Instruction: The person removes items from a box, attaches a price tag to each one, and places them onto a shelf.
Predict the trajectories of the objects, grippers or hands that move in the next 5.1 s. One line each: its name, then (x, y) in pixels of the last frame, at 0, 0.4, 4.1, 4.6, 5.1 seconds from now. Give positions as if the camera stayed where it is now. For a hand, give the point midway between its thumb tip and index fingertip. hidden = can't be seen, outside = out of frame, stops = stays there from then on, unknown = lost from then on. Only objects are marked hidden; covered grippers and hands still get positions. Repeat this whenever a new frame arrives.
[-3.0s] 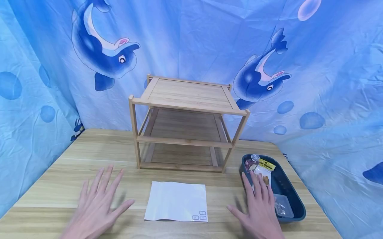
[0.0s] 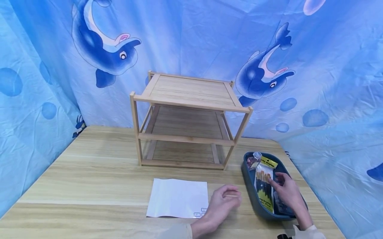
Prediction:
left hand: (238, 197) (244, 199) (258, 203) stops

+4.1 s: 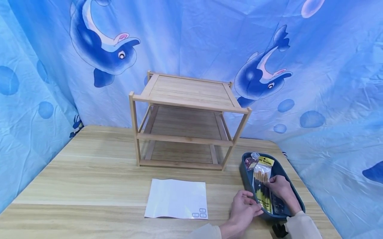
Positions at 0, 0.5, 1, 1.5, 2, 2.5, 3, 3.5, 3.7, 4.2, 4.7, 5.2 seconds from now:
yellow pack of paintbrushes: hidden (263, 183) (264, 182) (266, 181) (268, 178) (275, 173) (275, 170) (269, 170) (267, 173) (259, 178) (249, 184) (241, 191)
left hand: (256, 203) (257, 203) (256, 203) (257, 202) (256, 202) (256, 202) (256, 202) (251, 201) (244, 199) (225, 191) (206, 185) (191, 177)

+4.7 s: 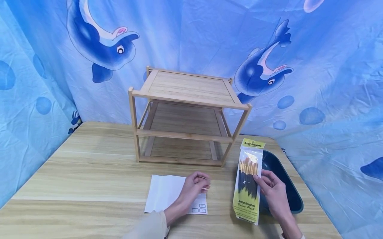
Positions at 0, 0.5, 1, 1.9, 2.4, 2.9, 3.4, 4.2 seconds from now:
yellow pack of paintbrushes: (248, 181) (241, 187) (232, 191) (225, 196) (224, 198) (223, 198) (222, 197) (223, 200)
left hand: (205, 181) (190, 174) (176, 170) (155, 167) (150, 170) (149, 171) (149, 172) (149, 174)
right hand: (254, 173) (245, 180) (236, 184) (226, 189) (224, 191) (224, 191) (222, 192) (207, 181)

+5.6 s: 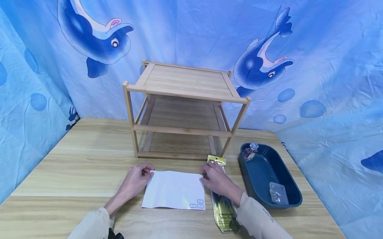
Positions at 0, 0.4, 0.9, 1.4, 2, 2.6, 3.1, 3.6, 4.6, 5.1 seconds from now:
white label sheet: (175, 190) (175, 191) (176, 186) (177, 185) (177, 187) (179, 184) stops
left hand: (148, 174) (149, 173) (149, 170) (149, 168) (154, 168) (162, 169) (168, 175) (173, 178) (172, 181) (172, 181)
right hand: (198, 179) (199, 179) (201, 172) (202, 171) (204, 171) (203, 169) (199, 169) (199, 168) (199, 170) (195, 182)

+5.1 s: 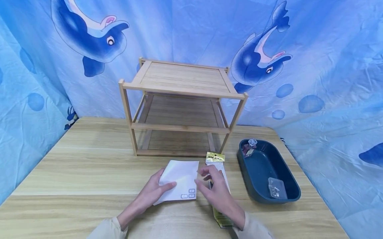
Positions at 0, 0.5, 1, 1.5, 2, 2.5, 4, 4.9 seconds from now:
left hand: (170, 178) (170, 176) (171, 175) (173, 182) (171, 184) (172, 184) (175, 184) (175, 187)
right hand: (194, 179) (185, 193) (184, 195) (184, 195) (183, 194) (183, 193) (181, 197) (179, 200)

